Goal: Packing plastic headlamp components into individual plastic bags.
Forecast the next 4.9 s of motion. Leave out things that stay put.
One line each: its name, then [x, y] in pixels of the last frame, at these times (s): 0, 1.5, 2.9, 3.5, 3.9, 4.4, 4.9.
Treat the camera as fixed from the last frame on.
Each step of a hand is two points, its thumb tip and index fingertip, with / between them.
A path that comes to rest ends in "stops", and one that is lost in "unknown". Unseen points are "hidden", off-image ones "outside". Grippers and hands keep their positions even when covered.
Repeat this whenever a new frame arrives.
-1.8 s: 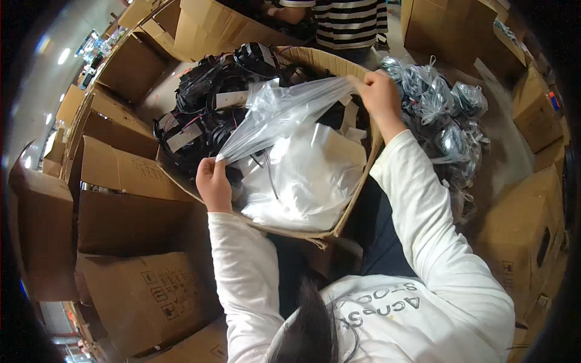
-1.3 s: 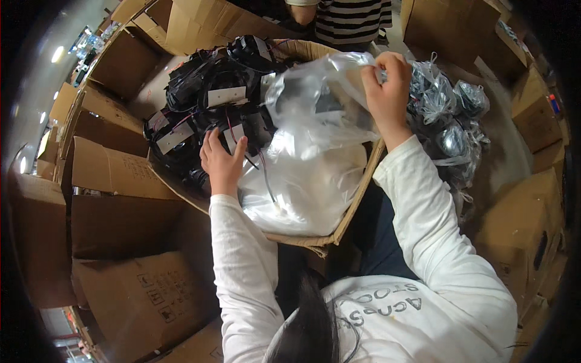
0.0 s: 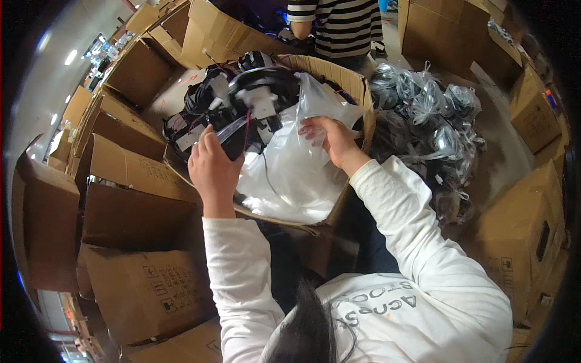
clear plastic bag: [318, 113] [357, 128] [334, 122] [290, 134] [308, 142] [311, 162] [317, 166]
black headlamp with clear lens: [234, 136] [309, 146] [299, 193] [279, 135] [291, 153] hidden hidden
black headlamp with clear lens: [263, 91] [314, 182] [349, 193] hidden hidden hidden hidden
left hand: [237, 153]/[216, 137] [309, 205]/[281, 148] [265, 160]/[303, 148] [260, 145]/[251, 143] [279, 172]/[280, 151] [338, 214]/[342, 207] [330, 194]/[329, 189]
right hand: [315, 121]/[306, 127] [321, 135]/[306, 143] [386, 128]/[379, 111] [365, 157]/[330, 119] [374, 111]/[382, 93] [327, 192]/[315, 157] [325, 177]/[313, 147]

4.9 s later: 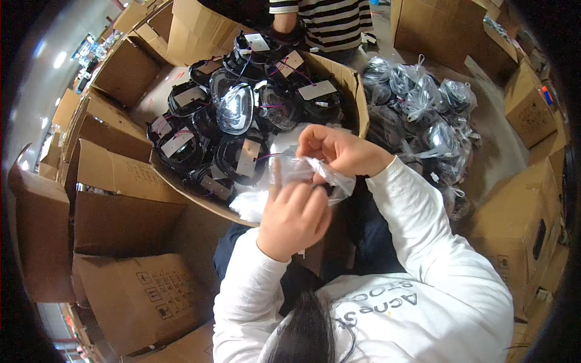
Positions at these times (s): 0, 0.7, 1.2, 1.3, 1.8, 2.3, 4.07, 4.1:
clear plastic bag: [309, 174] [307, 167] [285, 159] [283, 158] [269, 150] [267, 155] hidden hidden
black headlamp with clear lens: hidden [303, 166] [283, 159] [281, 159] [268, 148] [265, 155] hidden hidden
left hand: [323, 204]/[322, 199] [350, 249]/[356, 245] [303, 210]/[312, 201] [300, 209]/[307, 199] [275, 175]/[274, 138] [278, 179]/[273, 144] [217, 198]/[264, 168] [217, 195]/[266, 165]
right hand: [317, 186]/[303, 153] [339, 114]/[335, 104] [300, 200]/[283, 187] [299, 202]/[280, 190] [289, 173]/[280, 168] [289, 124]/[292, 129] [308, 163]/[303, 134] [310, 171]/[302, 138]

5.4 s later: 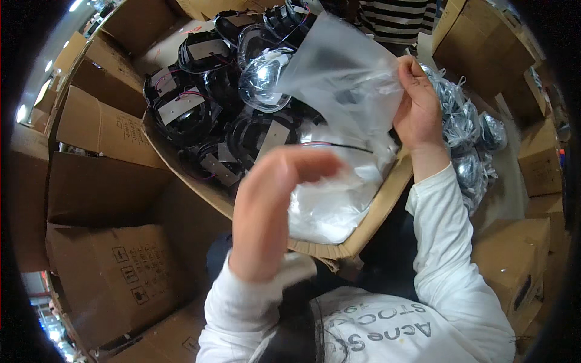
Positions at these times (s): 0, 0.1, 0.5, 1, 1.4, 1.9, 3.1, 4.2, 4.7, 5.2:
clear plastic bag: [345, 82] [311, 81] [297, 101] [332, 112] [250, 88] [256, 97] [342, 100] [445, 117] [488, 176] [445, 118]
black headlamp with clear lens: [261, 141] [261, 141] [261, 141] [261, 141] hidden hidden [257, 149] [258, 141] [274, 150] [258, 168]
black headlamp with clear lens: [367, 96] [367, 96] [367, 96] [367, 96] [367, 96] [367, 96] hidden [365, 93] [352, 65] [271, 131]
left hand: [288, 170]/[327, 157] [266, 133]/[299, 138] [313, 140]/[308, 119] [286, 143]/[314, 121] [222, 113]/[249, 103] [230, 126]/[233, 122] [255, 133]/[238, 121] [271, 141]/[227, 119] [254, 145]/[229, 128] [241, 149]/[229, 126]
right hand: [395, 72]/[388, 71] [395, 70]/[384, 64] [365, 94]/[355, 98] [406, 88]/[395, 90] [326, 148]/[301, 119] [321, 109]/[323, 124] [388, 67]/[382, 59] [378, 81]/[373, 88] [368, 114]/[405, 83] [319, 125]/[331, 72]

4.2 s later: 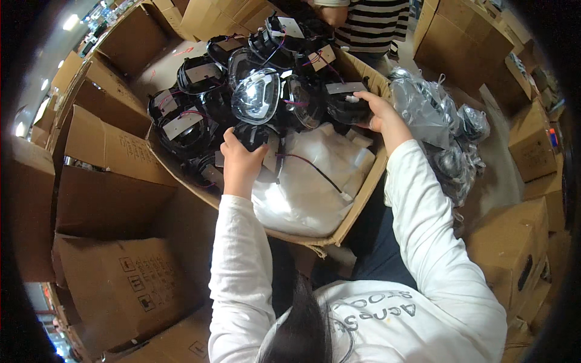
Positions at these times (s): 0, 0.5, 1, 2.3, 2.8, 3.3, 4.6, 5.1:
clear plastic bag: [419, 113] [433, 145] [395, 109] [371, 109] [374, 89] [324, 125] [321, 189] [326, 175]
black headlamp with clear lens: [256, 147] [269, 152] [257, 168] [315, 201] [297, 175] [341, 122] hidden [329, 174]
black headlamp with clear lens: [347, 102] [321, 83] [266, 137] [255, 216] [297, 180] hidden hidden hidden
left hand: [267, 146]/[230, 129] [252, 146]/[232, 135] [242, 151]/[232, 135] [217, 197]/[277, 142] [257, 149]/[291, 141] [247, 174]/[172, 198] [317, 197]/[320, 161] [291, 175]/[296, 147]
right hand: [356, 90]/[353, 96] [331, 113]/[346, 88] [298, 125]/[305, 87] [329, 145]/[284, 133] [447, 174]/[382, 144] [393, 89]/[449, 42] [334, 165]/[313, 165] [333, 117]/[337, 133]

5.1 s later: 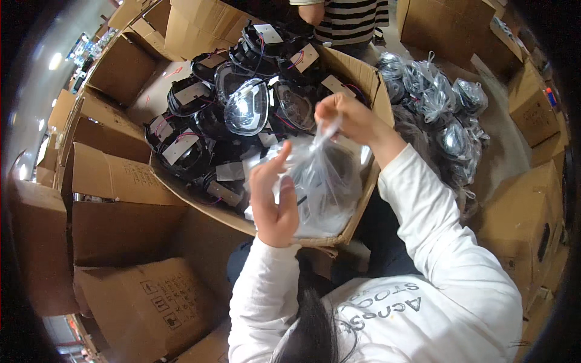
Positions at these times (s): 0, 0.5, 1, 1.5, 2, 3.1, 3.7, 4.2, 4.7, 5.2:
clear plastic bag: [320, 177] [324, 179] [336, 181] [338, 164] [349, 155] hidden hidden hidden hidden hidden
black headlamp with clear lens: [320, 177] [324, 179] [336, 184] [338, 167] [349, 159] hidden hidden hidden hidden hidden
clear plastic bag: hidden hidden hidden hidden hidden [312, 185] [315, 170] [309, 169] [251, 238] [254, 177]
left hand: [285, 182]/[284, 156] [304, 176]/[305, 161] [321, 162]/[317, 170] [370, 210]/[345, 208] [355, 188]/[341, 177] [339, 223]/[326, 214] [274, 164]/[276, 172] [231, 164]/[253, 167] [160, 207]/[168, 197] [169, 193]/[190, 173]
right hand: [317, 119]/[326, 133] [308, 151]/[305, 146] [337, 123]/[328, 116] [333, 117]/[320, 111] [343, 82]/[338, 74] [387, 76]/[381, 73] [338, 116]/[325, 113] [410, 328]/[398, 347] [301, 198]/[305, 199] [323, 111]/[289, 141]

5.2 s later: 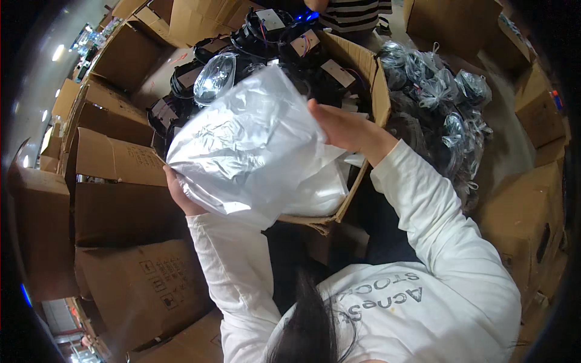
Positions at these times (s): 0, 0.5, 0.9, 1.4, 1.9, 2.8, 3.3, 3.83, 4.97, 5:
clear plastic bag: [250, 150] [262, 163] [242, 179] [271, 156] [254, 139] [274, 128] [286, 79] [304, 86] [406, 78] [405, 79]
black headlamp with clear lens: [202, 150] [202, 150] [202, 150] [202, 150] [202, 150] [202, 150] [201, 159] [203, 157] [296, 129] [297, 134]
black headlamp with clear lens: [257, 142] [257, 142] [257, 142] [257, 142] [257, 142] [257, 142] [257, 142] [253, 149] [262, 113] [256, 118]
left hand: [169, 166]/[190, 148] [173, 162]/[191, 154] [168, 159]/[183, 154] [172, 160]/[172, 154] [299, 151]/[288, 150] [224, 158]/[227, 164] [202, 168]/[176, 166] [206, 164]/[182, 161] [261, 114]/[272, 96] [262, 117]/[275, 99]
right hand: [314, 86]/[283, 115] [298, 118]/[297, 117] [287, 150]/[292, 157] [300, 104]/[300, 114] [285, 139]/[287, 142] [303, 121]/[298, 113] [259, 130]/[240, 107] [264, 150]/[266, 127] [454, 49]/[427, 46] [468, 47]/[440, 47]

